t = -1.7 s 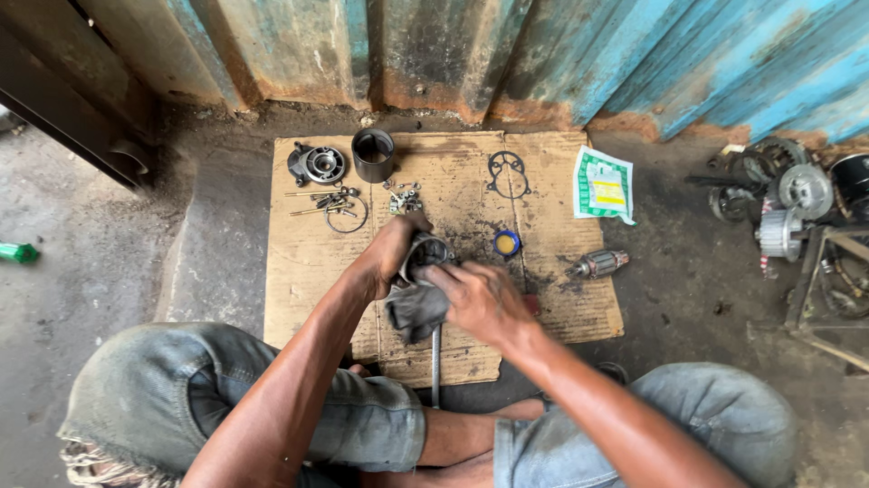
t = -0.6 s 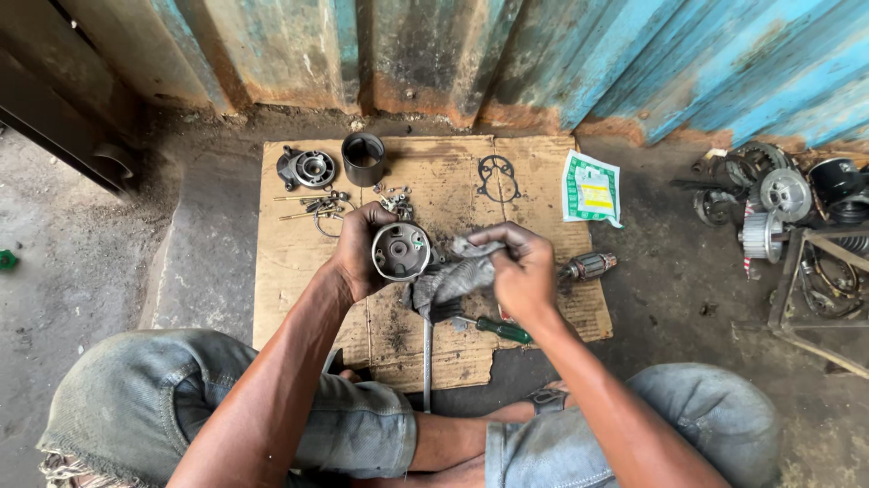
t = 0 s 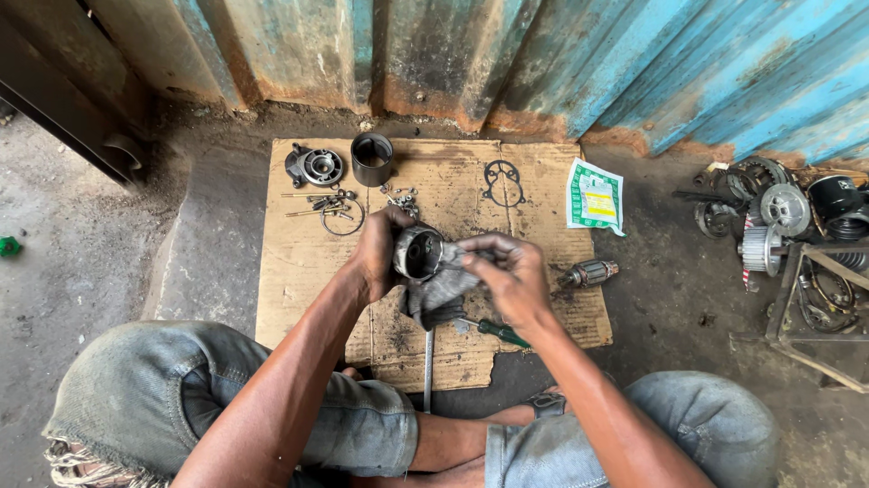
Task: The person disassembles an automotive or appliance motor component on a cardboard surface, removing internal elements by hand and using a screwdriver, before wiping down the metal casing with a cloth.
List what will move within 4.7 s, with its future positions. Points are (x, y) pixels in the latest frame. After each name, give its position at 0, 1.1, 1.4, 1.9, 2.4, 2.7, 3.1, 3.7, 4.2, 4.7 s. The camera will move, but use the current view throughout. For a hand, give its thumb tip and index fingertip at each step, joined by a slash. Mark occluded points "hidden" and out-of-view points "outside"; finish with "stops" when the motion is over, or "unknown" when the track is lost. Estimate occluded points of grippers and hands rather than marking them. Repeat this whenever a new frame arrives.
round metal motor end casing: (417, 253) (430, 264) (428, 261) (426, 264) (438, 250) (432, 255) (428, 251) (433, 255) (430, 254) (425, 253)
dirty grey cloth: (441, 291) (420, 309) (425, 311) (421, 312) (424, 308) (420, 312) (425, 303) (419, 315) (420, 310) (432, 303)
left hand: (409, 216)/(421, 231) (433, 240)/(443, 249) (428, 235)/(437, 245) (426, 236)/(435, 246) (430, 224)/(441, 242) (433, 226)/(440, 249) (423, 217)/(433, 242) (430, 222)/(439, 244) (431, 222)/(438, 246) (427, 213)/(436, 246)
right hand: (465, 262)/(460, 255) (438, 283)/(441, 260) (437, 285)/(440, 273) (438, 286)/(433, 270) (437, 278)/(436, 265) (447, 292)/(424, 271) (425, 273)/(422, 248) (432, 272)/(423, 259) (446, 294)/(422, 269) (473, 275)/(442, 269)

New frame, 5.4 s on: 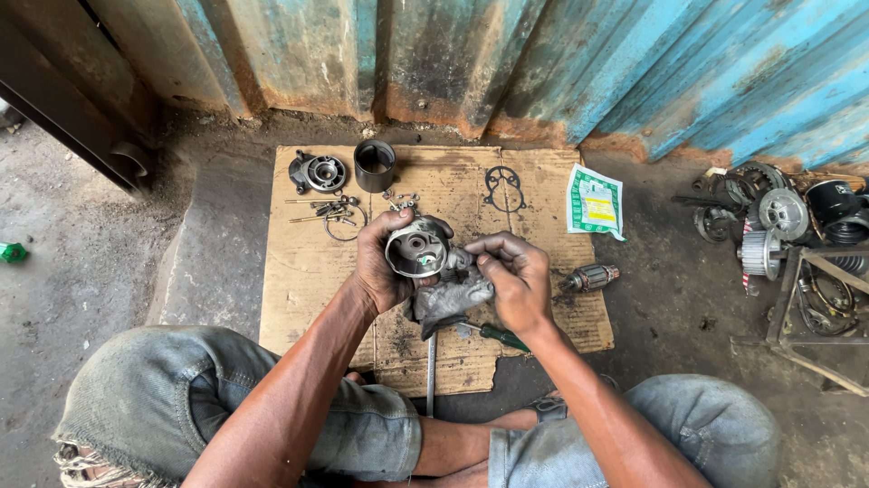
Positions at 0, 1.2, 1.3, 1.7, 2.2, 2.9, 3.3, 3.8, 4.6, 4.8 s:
round metal motor end casing: (417, 249) (402, 232) (403, 231) (404, 234) (401, 225) (406, 236) (405, 252) (387, 247) (446, 291) (439, 293)
dirty grey cloth: (447, 294) (421, 311) (421, 311) (421, 311) (421, 311) (421, 311) (421, 311) (435, 299) (474, 224) (478, 213)
flat metal blade: hidden (442, 267) (442, 267) (436, 260) (462, 277) (469, 262) (463, 237) (453, 198) (470, 251) (472, 245)
left hand: (406, 208)/(446, 230) (387, 195)/(404, 209) (387, 196)/(404, 211) (387, 196)/(404, 210) (383, 190)/(402, 203) (397, 199)/(410, 208) (401, 215)/(436, 235) (375, 204)/(423, 231) (460, 288)/(459, 286) (452, 292)/(451, 292)
right hand: (482, 258)/(467, 253) (482, 323)/(482, 322) (478, 314)/(478, 311) (447, 274)/(455, 272) (452, 252)/(463, 240) (498, 242)/(495, 234) (515, 213)/(491, 224) (452, 294)/(444, 283) (477, 226)/(483, 223) (480, 213)/(488, 212)

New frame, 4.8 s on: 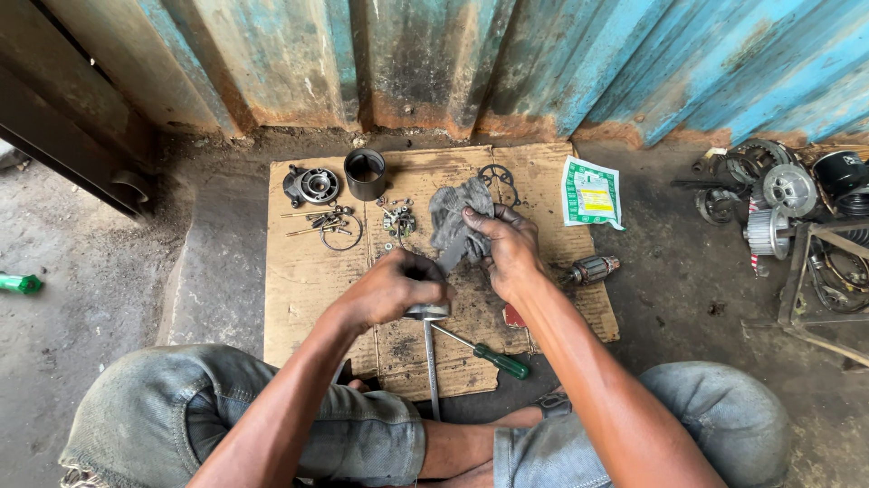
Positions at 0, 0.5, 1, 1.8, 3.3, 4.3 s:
round metal motor end casing: (428, 298) (340, 234) (402, 289) (401, 264) (403, 255) (409, 257)
dirty grey cloth: (459, 217) (425, 304) (413, 323) stops
flat metal blade: (454, 249) (368, 164) (455, 243) (435, 251) (437, 248) (434, 281)
left hand: (440, 297)/(441, 297) (324, 199)/(353, 200) (411, 253)/(431, 266) (395, 222)/(419, 244) (390, 217)/(422, 235) (397, 223)/(416, 237)
right hand: (464, 216)/(471, 214) (434, 296)/(438, 294) (448, 258)/(450, 249) (435, 257)/(439, 246) (432, 254)/(431, 241) (422, 280)/(424, 280)

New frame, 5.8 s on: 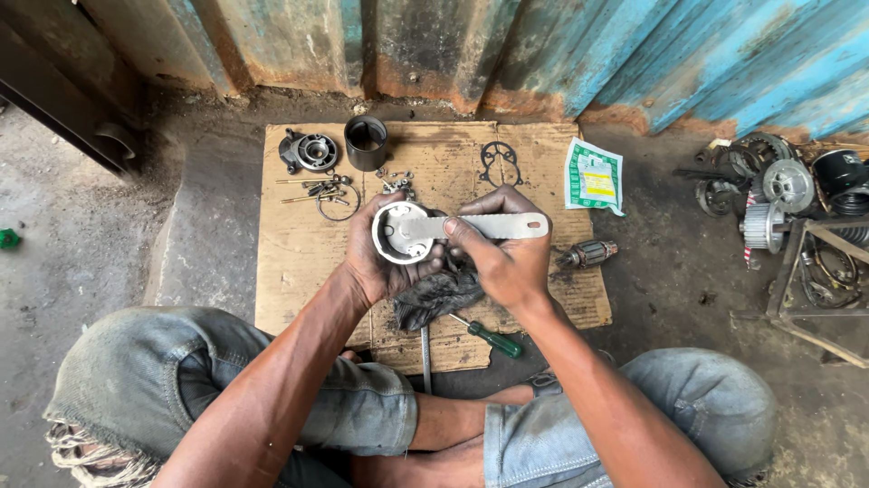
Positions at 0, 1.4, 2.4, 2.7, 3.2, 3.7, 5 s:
round metal motor end casing: (402, 232) (419, 247) (392, 216) (401, 232) (434, 285) (423, 268) (403, 232)
dirty grey cloth: (437, 296) (437, 296) (437, 296) (426, 286) (449, 301) (441, 296) (466, 272)
flat metal blade: (475, 226) (458, 237) (445, 316) stops
left hand: (395, 191)/(436, 215) (415, 209)/(447, 231) (377, 185)/(407, 193) (393, 194)/(410, 207) (464, 261)/(452, 276) (427, 205)/(447, 246) (389, 186)/(415, 206)
right hand: (453, 222)/(467, 222) (436, 235)/(444, 230) (457, 296)/(459, 272) (464, 310)/(467, 295) (483, 295)/(476, 277) (469, 295)/(462, 278) (521, 240)/(518, 228)

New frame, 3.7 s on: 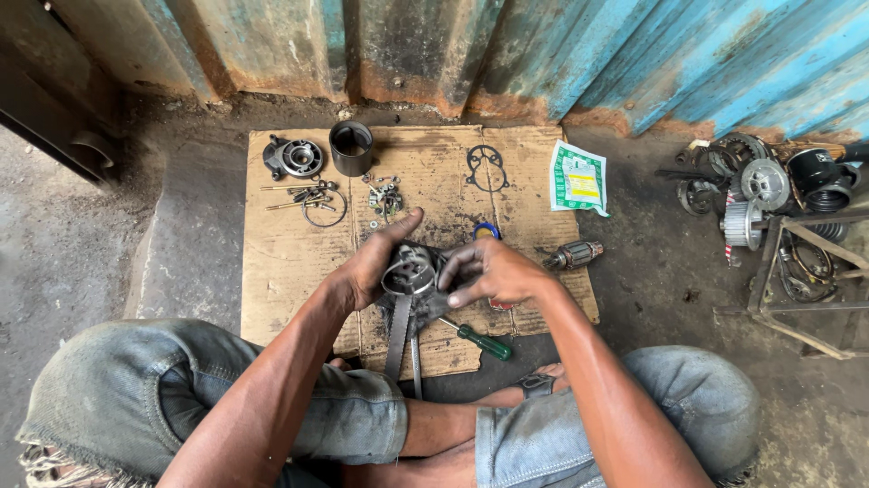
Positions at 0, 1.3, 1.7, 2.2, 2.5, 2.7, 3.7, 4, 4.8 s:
round metal motor end casing: (409, 274) (388, 238) (392, 238) (391, 238) (391, 240) (392, 239) (401, 248) (416, 257) (421, 251)
dirty grey cloth: (428, 301) (452, 276) (445, 275) (461, 270) (461, 272) (460, 268) (462, 267) (469, 259) (437, 279)
left hand: (411, 210)/(432, 251) (372, 192)/(399, 211) (376, 194)/(400, 211) (375, 192)/(399, 209) (375, 194)/(401, 211) (377, 197)/(402, 215) (403, 240)/(407, 235) (424, 279)/(429, 237) (437, 284)/(405, 208)
right hand: (456, 299)/(449, 282) (506, 243)/(503, 230) (502, 249)/(491, 237) (529, 237)/(522, 228) (526, 243)/(516, 225) (529, 239)/(524, 228) (519, 244)/(507, 221) (508, 243)/(498, 220) (428, 254)/(427, 229)

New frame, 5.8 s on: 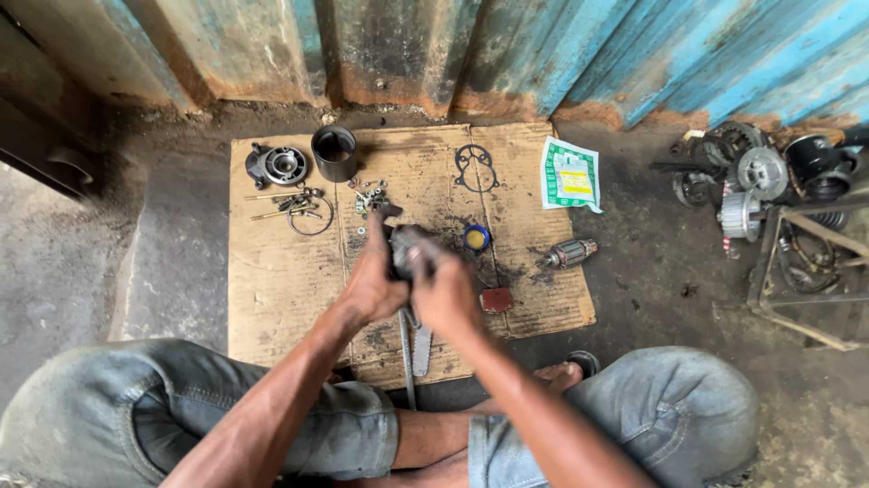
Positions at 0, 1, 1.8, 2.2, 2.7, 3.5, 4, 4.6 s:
round metal motor end casing: (403, 252) (410, 252) (413, 254) (387, 271) (390, 271) (393, 262) (393, 267) (383, 261)
dirty grey cloth: (424, 260) (431, 280) (436, 281) (403, 262) (412, 281) (414, 277) (415, 281) (395, 270)
left hand: (410, 284)/(398, 209) (402, 282)/(393, 207) (415, 290)/(401, 204) (350, 210)/(353, 208) (362, 219)/(388, 236) (344, 207)/(365, 224) (345, 206)/(364, 222) (343, 201)/(367, 210)
right hand: (422, 257)/(414, 240) (428, 246)/(416, 235) (436, 250)/(430, 237) (407, 266)/(402, 251) (405, 258)/(402, 253) (406, 256)/(405, 248) (412, 258)/(408, 252) (393, 271)/(393, 259)

